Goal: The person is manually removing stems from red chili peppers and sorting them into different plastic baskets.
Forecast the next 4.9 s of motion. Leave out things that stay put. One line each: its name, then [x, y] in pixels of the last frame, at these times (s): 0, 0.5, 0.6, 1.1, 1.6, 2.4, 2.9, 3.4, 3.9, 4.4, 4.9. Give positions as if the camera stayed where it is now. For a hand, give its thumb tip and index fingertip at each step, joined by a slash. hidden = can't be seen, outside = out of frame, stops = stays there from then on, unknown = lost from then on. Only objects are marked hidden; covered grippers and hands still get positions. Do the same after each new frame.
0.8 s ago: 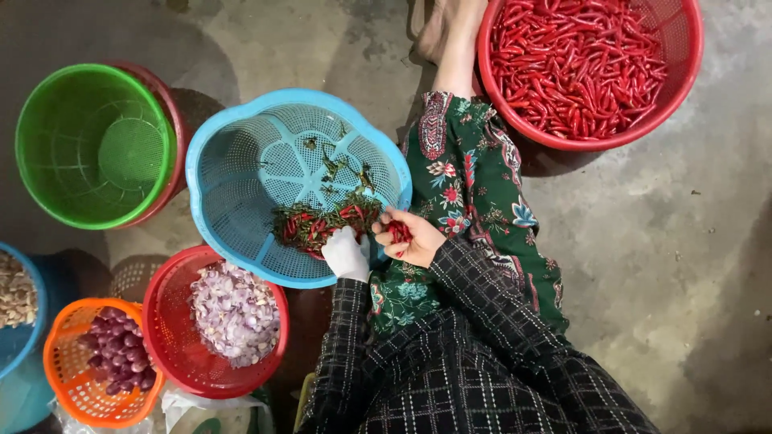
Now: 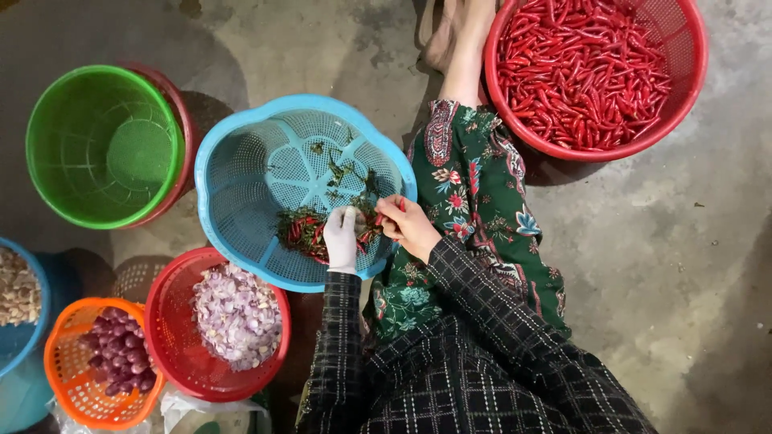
left hand: [355, 207]/[359, 215] [361, 237]/[356, 233] [355, 241]/[352, 238] [356, 236]/[362, 239] [345, 222]/[350, 223] [360, 232]/[356, 218] [355, 231]/[359, 233] [350, 236]/[361, 240] [354, 230]/[349, 223] [361, 240]/[363, 239] [367, 245]/[370, 255]
right hand: [378, 199]/[379, 206] [367, 233]/[358, 222] [365, 237]/[358, 228] [361, 233]/[358, 223] [379, 198]/[377, 209] [366, 225]/[362, 211] [365, 232]/[363, 225] [379, 212]/[384, 220] [370, 217]/[369, 221] [365, 227]/[364, 220] [370, 221]/[369, 222]

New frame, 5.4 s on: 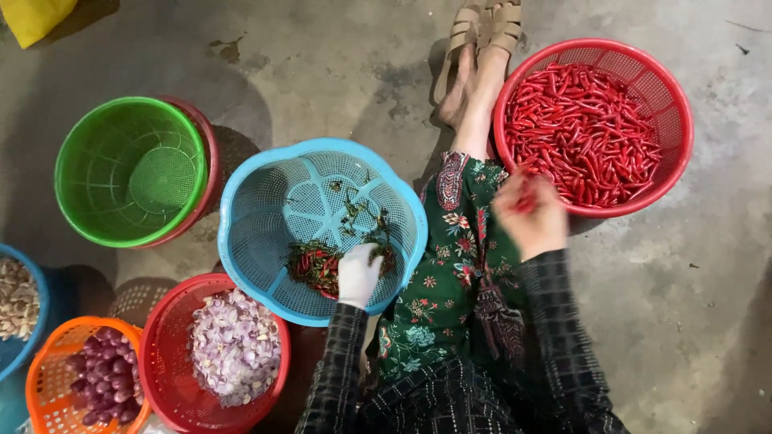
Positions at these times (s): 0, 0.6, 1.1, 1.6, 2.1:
left hand: [381, 260]/[375, 247] [346, 248]/[342, 244] [352, 254]/[357, 255] [359, 260]/[364, 260] [373, 263]/[372, 265]
right hand: [535, 178]/[524, 177] [380, 246]/[377, 233] [368, 261]/[368, 250] [365, 263]/[367, 258] [366, 258]/[363, 250]

